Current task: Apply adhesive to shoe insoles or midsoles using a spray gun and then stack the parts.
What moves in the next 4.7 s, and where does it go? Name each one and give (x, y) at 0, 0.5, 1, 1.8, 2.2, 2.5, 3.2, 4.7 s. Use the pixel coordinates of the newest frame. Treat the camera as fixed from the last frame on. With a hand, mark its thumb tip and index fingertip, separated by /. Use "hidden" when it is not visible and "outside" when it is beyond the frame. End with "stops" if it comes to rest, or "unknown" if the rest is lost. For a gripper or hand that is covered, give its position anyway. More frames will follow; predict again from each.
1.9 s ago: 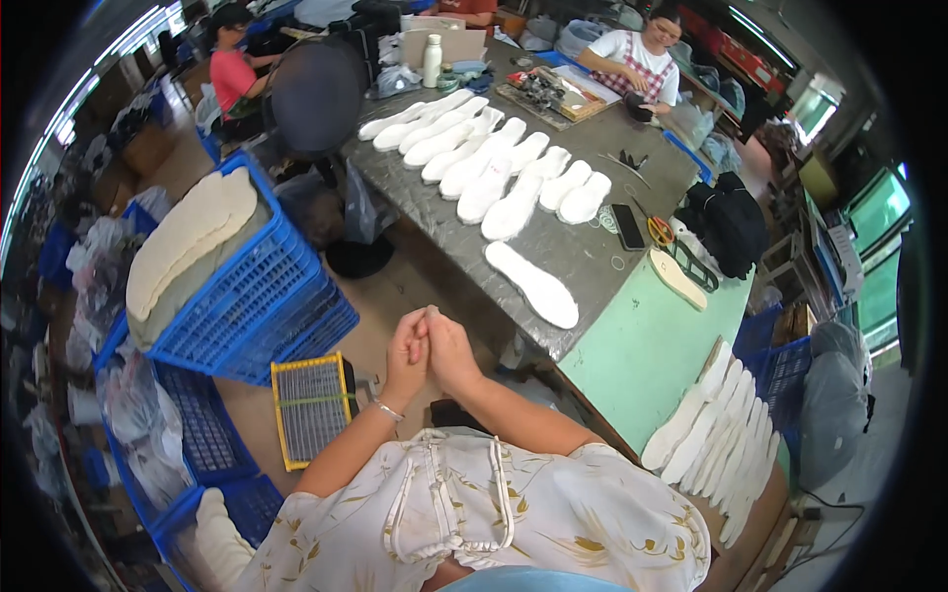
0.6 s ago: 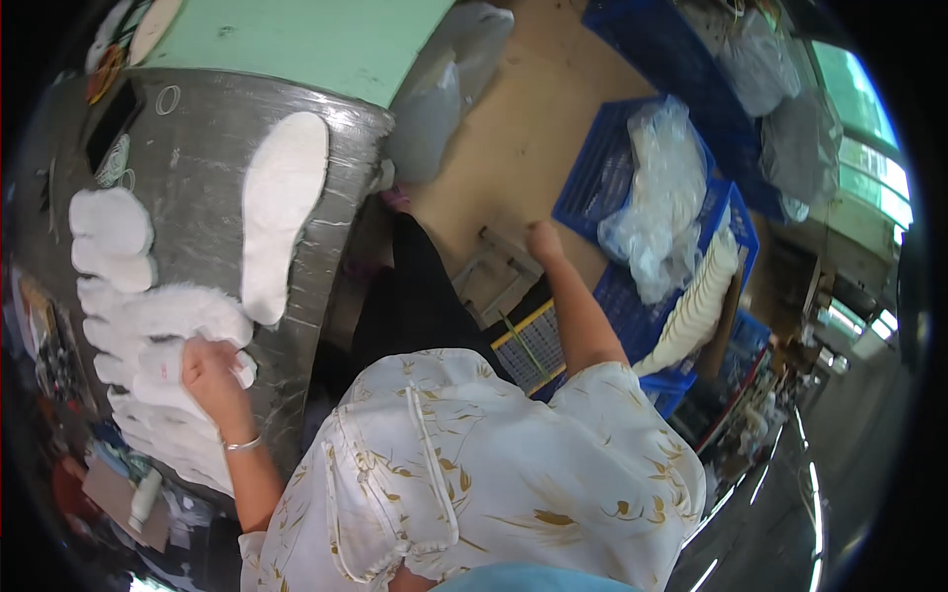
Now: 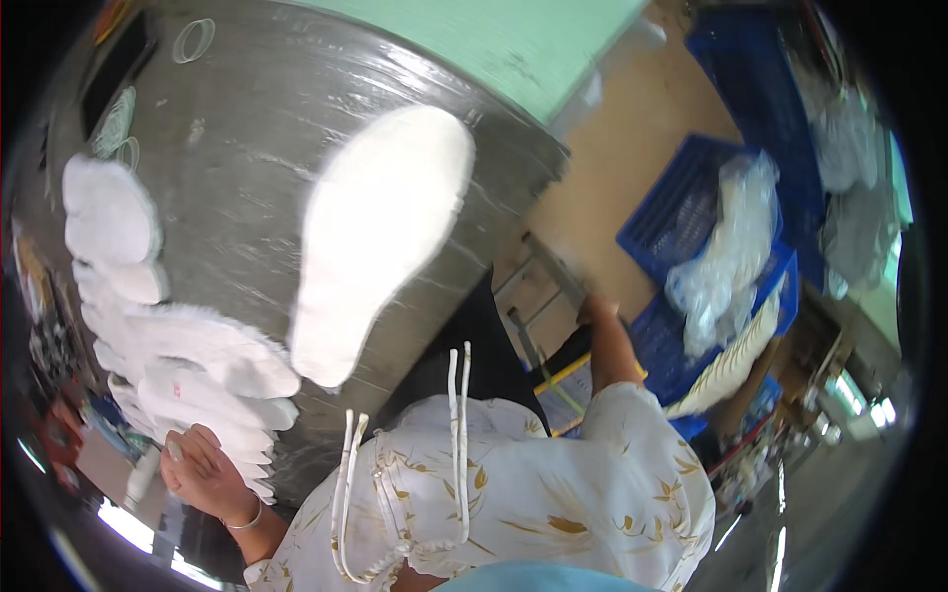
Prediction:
left hand: (170, 446)/(192, 472) (173, 487)/(202, 502) (260, 521)/(249, 517) (407, 529)/(407, 528) (428, 519)/(428, 519) (414, 521)/(412, 520) (405, 512)/(403, 511) (405, 504)/(402, 498)
right hand: (585, 320)/(596, 301) (574, 267)/(579, 249) (531, 180)/(531, 170) (409, 538)/(395, 535) (423, 531)/(424, 522) (409, 529)/(408, 519) (401, 521)/(403, 516) (403, 514)/(402, 508)

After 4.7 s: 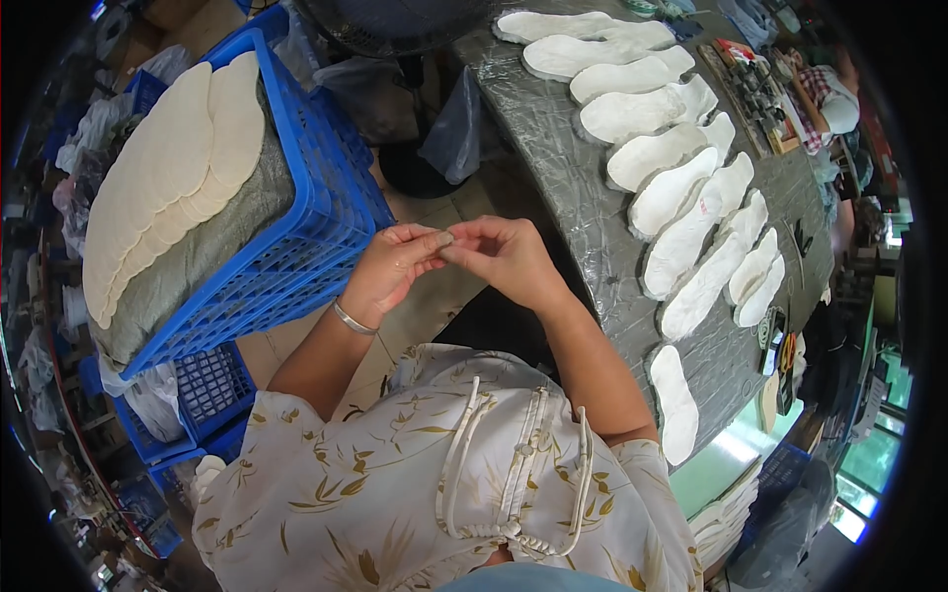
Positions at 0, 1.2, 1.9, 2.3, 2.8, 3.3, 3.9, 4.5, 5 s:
left hand: (441, 239)/(448, 240) (442, 238)/(448, 238) (432, 228)/(441, 227) (426, 217)/(437, 213) (421, 231)/(434, 221) (421, 230)/(425, 225) (398, 229)/(422, 222) (368, 214)/(390, 206) (255, 249)/(255, 225)
right hand: (456, 244)/(451, 238) (461, 241)/(454, 239) (453, 234)/(445, 228) (445, 240)/(434, 237) (452, 229)/(436, 220) (456, 242)/(442, 219) (435, 236)/(436, 232) (406, 260)/(412, 259) (446, 281)/(449, 275)

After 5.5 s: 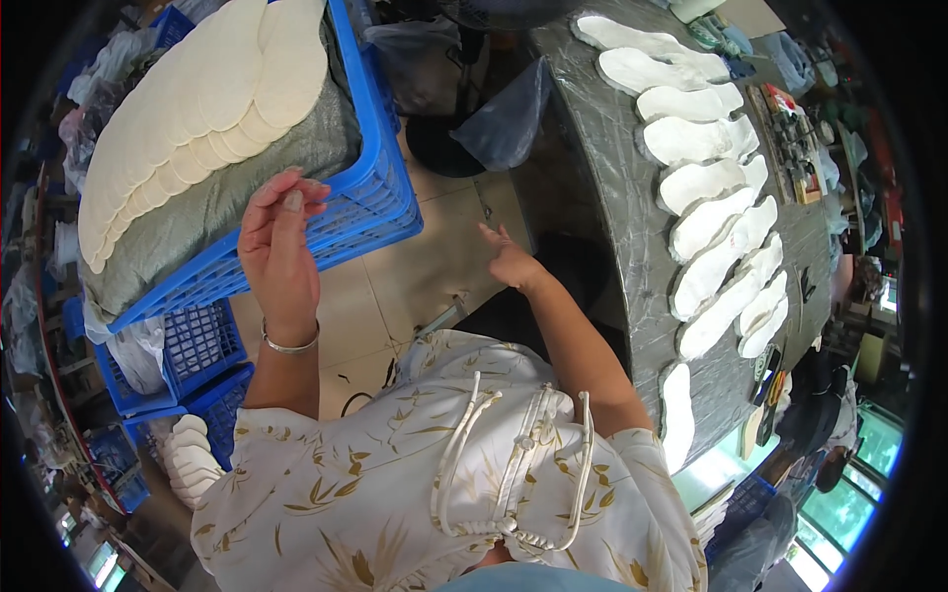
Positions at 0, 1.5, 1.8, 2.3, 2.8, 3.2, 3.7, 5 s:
beige insole marked 57: (167, 104) hidden outside (801, 420) (675, 423) (652, 428) (648, 427) (632, 421)
right hand: (494, 265)/(482, 229) (538, 224)/(526, 204) (767, 214)/(800, 114) (808, 469)/(819, 458) (686, 491)/(684, 487) (664, 498)/(660, 500) (666, 495)/(660, 497) (657, 487)/(655, 484)

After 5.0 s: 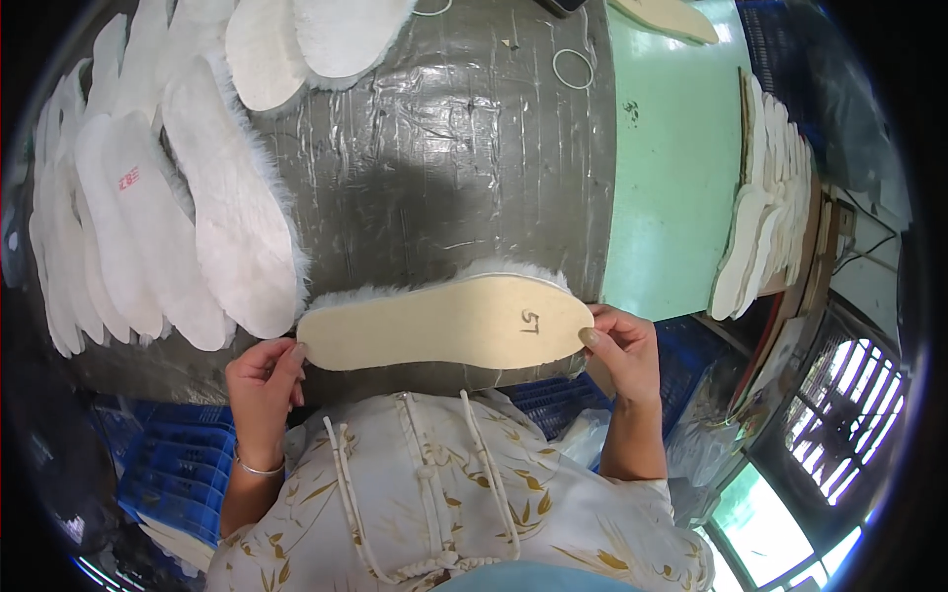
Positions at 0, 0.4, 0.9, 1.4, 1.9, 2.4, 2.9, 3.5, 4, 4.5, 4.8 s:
white fluffy insole: (467, 275) (467, 275) (467, 275) (467, 275) (479, 352) (455, 384) (460, 474) (439, 587) outside (396, 496) (365, 374)
beige insole marked 57: (444, 324) (448, 325) (446, 325) (445, 318) (486, 395) (490, 462) outside outside outside outside (329, 508)
left hand: (298, 349)/(301, 348) (287, 348)/(292, 347) (277, 345)/(282, 343) (278, 344)/(269, 342) (543, 400)/(563, 376) (454, 473)/(458, 452) (449, 571)/outside outside unknown
right hand: (586, 336)/(582, 333) (576, 338)/(574, 333) (566, 337)/(567, 337) (564, 326)/(575, 338) (589, 381)/(586, 375) (548, 457)/(555, 464) (564, 563)/outside outside outside outside (533, 591)/(458, 518)

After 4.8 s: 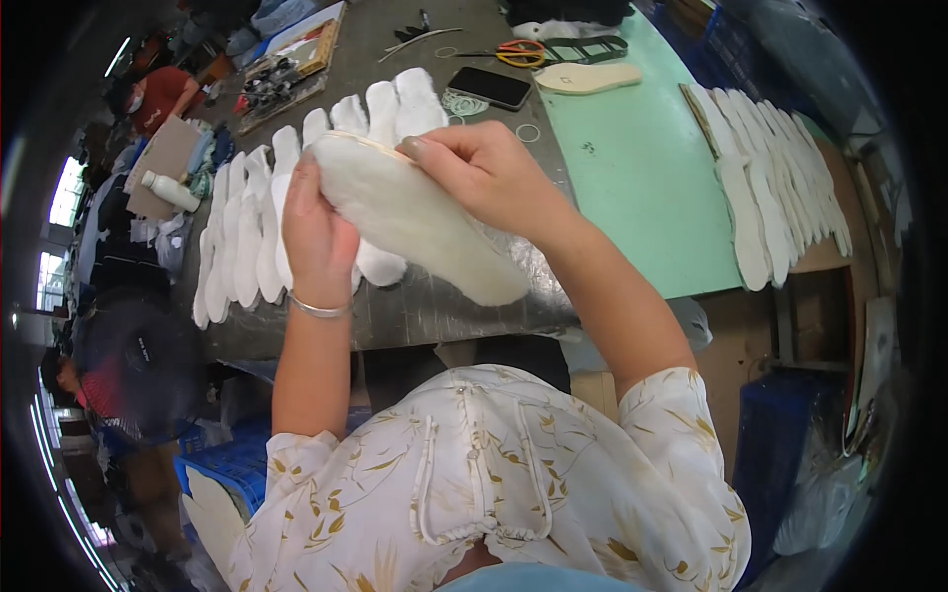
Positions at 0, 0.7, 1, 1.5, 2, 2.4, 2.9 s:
white fluffy insole: (415, 219) (389, 216) (407, 198) (442, 198) (441, 194) (438, 187) (434, 184)
beige insole marked 57: (388, 151) (397, 182) (407, 194) (423, 211) (432, 206) (428, 198) (422, 196)
left hand: (308, 159)/(329, 139) (282, 182)/(294, 159) (299, 160)/(315, 146) (332, 145)/(384, 140) (325, 157)/(365, 159) (330, 153)/(369, 157) (344, 152)/(378, 153)
right hand: (419, 161)/(411, 162) (464, 227)/(457, 216) (493, 227)/(483, 218) (500, 236)/(484, 242) (505, 254)/(518, 233) (515, 242)/(520, 227) (501, 233)/(503, 217)

